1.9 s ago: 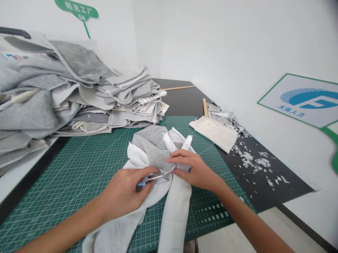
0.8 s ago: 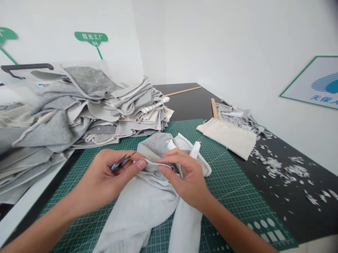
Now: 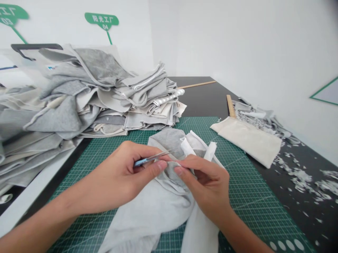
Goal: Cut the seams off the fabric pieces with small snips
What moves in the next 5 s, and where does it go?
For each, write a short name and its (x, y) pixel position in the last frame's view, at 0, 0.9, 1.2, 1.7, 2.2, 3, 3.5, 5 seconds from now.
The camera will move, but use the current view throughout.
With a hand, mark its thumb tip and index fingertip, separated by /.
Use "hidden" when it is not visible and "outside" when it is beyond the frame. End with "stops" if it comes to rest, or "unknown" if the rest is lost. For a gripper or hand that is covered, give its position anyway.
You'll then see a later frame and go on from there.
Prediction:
small blue thread snips: hidden (167, 172) (160, 180) (160, 178) (161, 180) (154, 176) (159, 181) (160, 182)
grey and white fabric piece: (169, 186) (178, 183) stops
right hand: (176, 170)/(173, 168) (178, 176)/(181, 175) (178, 176)/(179, 174) (179, 175)/(181, 174) (179, 176)/(182, 175) (181, 176)/(183, 175) (182, 174)/(185, 174) (181, 175)/(184, 178)

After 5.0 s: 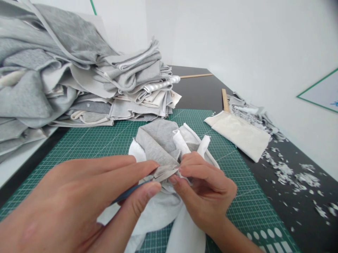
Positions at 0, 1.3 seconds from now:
left hand: (147, 194)/(153, 164) (138, 193)/(146, 166)

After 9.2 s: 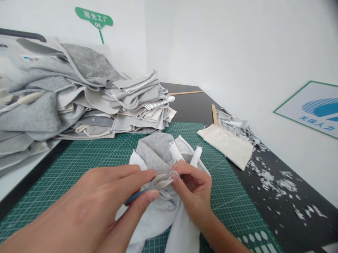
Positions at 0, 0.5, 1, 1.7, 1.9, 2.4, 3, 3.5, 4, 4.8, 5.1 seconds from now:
small blue thread snips: hidden (133, 173) (133, 178) (135, 191) (140, 171) (145, 178) (143, 176) (140, 176) (146, 179) (150, 180) (152, 181)
grey and white fabric piece: (164, 191) (161, 189) (162, 191) (165, 199) (166, 200) (164, 191) (162, 190) (164, 186) (166, 180) stops
right hand: (172, 176)/(171, 180) (169, 179)/(167, 172) (156, 191)/(152, 188) (160, 183)/(156, 175) (160, 182)/(158, 178) (162, 178)/(161, 179) (155, 183)/(152, 177) (158, 179)/(157, 180) (160, 178)/(159, 177) (159, 181)/(159, 183) (159, 181)/(160, 185)

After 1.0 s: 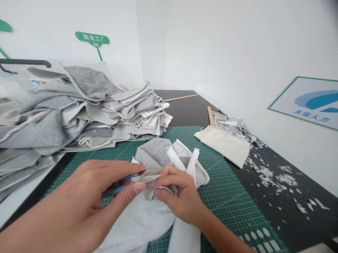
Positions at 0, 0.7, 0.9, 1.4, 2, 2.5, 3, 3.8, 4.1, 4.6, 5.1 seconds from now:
small blue thread snips: (131, 182) (133, 194) (138, 176) (143, 182) (141, 180) (137, 179) (144, 182) (147, 183) (150, 184) (154, 180) (193, 189)
grey and white fabric piece: (158, 193) (162, 200) (163, 200) (161, 193) (159, 191) (161, 187) (161, 182) (160, 181) (161, 181) (165, 184) (189, 195)
left hand: (134, 190)/(139, 170) (144, 202)/(145, 177) (158, 195)/(150, 179) (154, 185)/(148, 196) (152, 182)/(157, 185) (138, 186)/(145, 160) (143, 193)/(148, 170) (149, 193)/(152, 172) (148, 194)/(154, 173) (152, 187)/(162, 171) (194, 192)/(208, 185)
right hand: (153, 193)/(149, 190) (156, 185)/(153, 178) (157, 184)/(155, 180) (159, 180)/(158, 181) (152, 185)/(149, 180) (155, 182)/(154, 182) (156, 181)/(155, 179) (155, 183)/(156, 185) (156, 183)/(157, 186) (166, 179)/(161, 183) (200, 191)/(190, 188)

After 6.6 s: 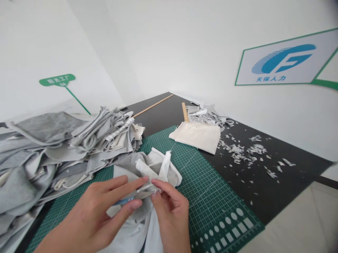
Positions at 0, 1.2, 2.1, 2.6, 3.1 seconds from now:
small blue thread snips: (135, 195) (135, 202) (136, 200) (141, 190) (143, 202)
left hand: (134, 204)/(144, 181) (131, 209)/(144, 188) (131, 205)/(146, 186) (138, 192)/(154, 176) (135, 210)/(149, 190)
right hand: (152, 191)/(150, 183) (146, 199)/(142, 202) (147, 199)/(144, 204) (152, 193)/(149, 195) (154, 193)/(150, 197)

